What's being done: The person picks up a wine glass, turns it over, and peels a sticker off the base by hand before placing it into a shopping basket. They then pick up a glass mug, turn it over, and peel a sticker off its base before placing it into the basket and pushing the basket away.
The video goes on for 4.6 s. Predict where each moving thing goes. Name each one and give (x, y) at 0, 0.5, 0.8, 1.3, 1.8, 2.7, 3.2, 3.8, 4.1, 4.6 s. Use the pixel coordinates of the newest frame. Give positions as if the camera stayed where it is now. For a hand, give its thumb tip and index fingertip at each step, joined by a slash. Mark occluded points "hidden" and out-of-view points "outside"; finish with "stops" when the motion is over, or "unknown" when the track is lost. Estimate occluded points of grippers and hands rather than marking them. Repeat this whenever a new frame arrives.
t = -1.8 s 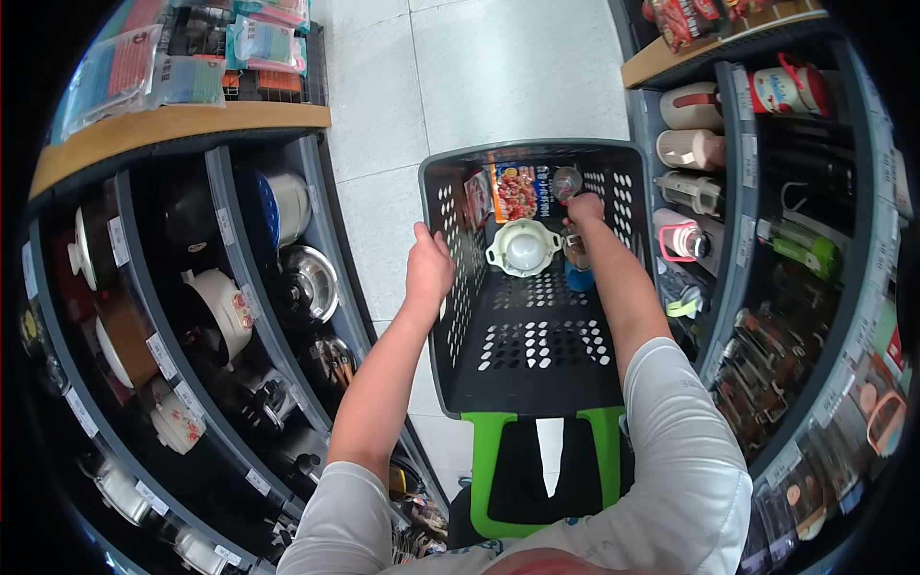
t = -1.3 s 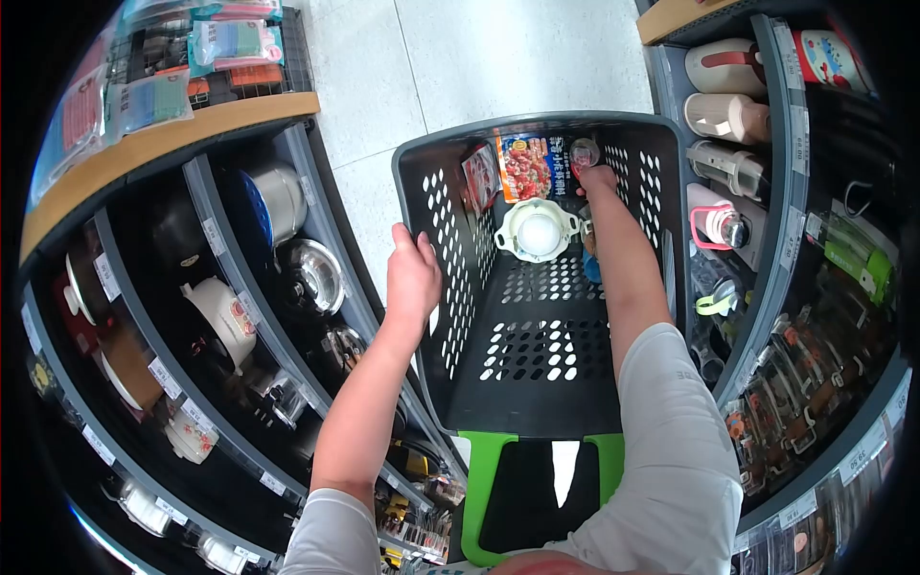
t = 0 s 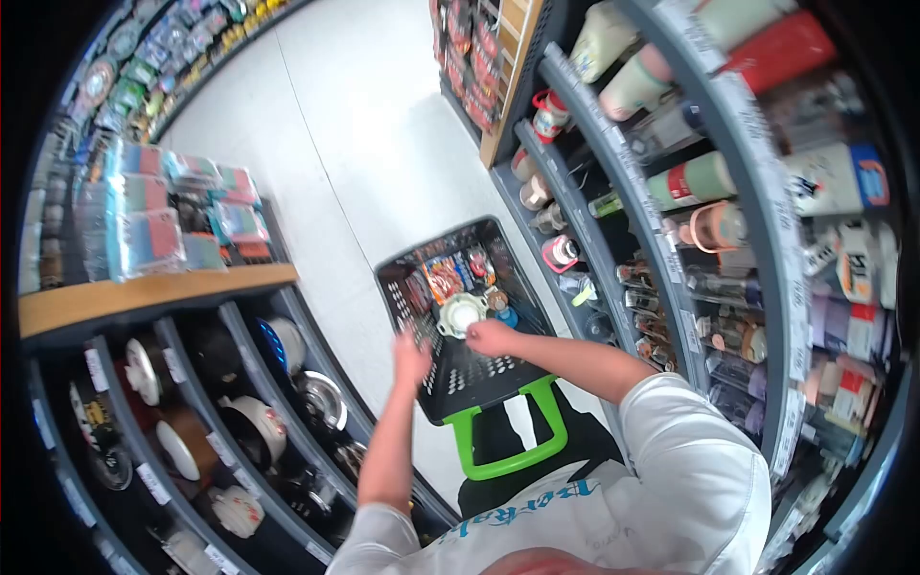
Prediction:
black shopping basket with green handle: (466, 319) (479, 354) (480, 355) (488, 372) (490, 370) (497, 400) (506, 415) (521, 440) (530, 452) (535, 450)
left hand: (427, 342)/(409, 322) (513, 464)/(506, 442) (515, 462)/(500, 440) (509, 461)/(500, 444) (508, 458)/(501, 451) (541, 458)/(531, 450) (553, 473)/(546, 466) (555, 494)/(548, 489) (558, 498)/(551, 491) (541, 496)/(540, 488)
right hand: (467, 343)/(468, 337) (539, 447)/(537, 424) (526, 439)/(524, 428) (523, 454)/(526, 446) (526, 454)/(530, 444) (556, 451)/(557, 437) (572, 452)/(574, 440) (570, 482)/(570, 469) (578, 487)/(580, 474) (578, 485)/(577, 475)

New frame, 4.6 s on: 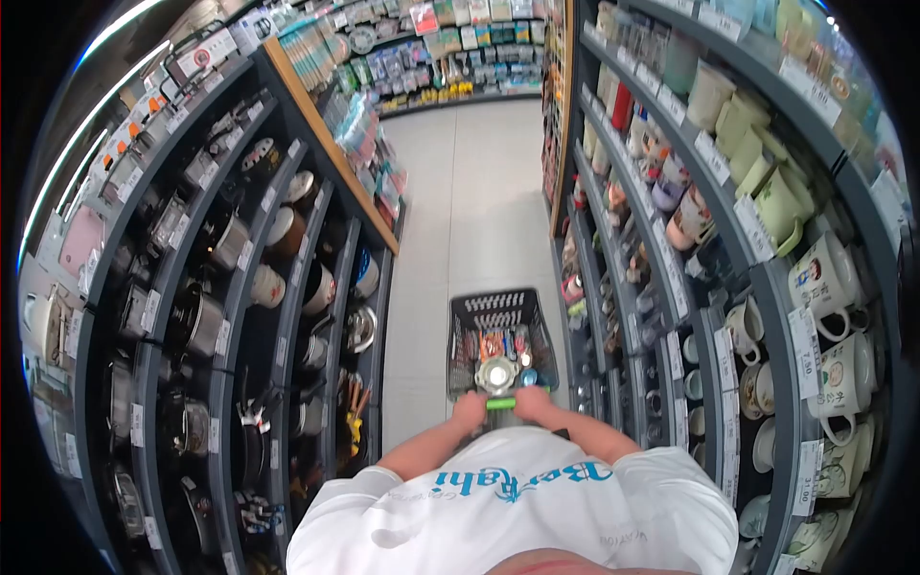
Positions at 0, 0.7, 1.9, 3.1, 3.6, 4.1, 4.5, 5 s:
black shopping basket with green handle: (497, 349) (504, 367) (517, 446) (523, 504) (527, 532) (526, 548) (530, 558) (537, 569)
left hand: (482, 406)/(484, 402) (477, 437)/(483, 429) (489, 498)/(487, 490) (501, 556)/(495, 547) outside/(506, 570) outside outside outside
right hand: (517, 408)/(520, 404) (534, 421)/(534, 418) (539, 503)/(539, 496) (549, 552)/(546, 544) (554, 571)/(554, 564) outside outside outside

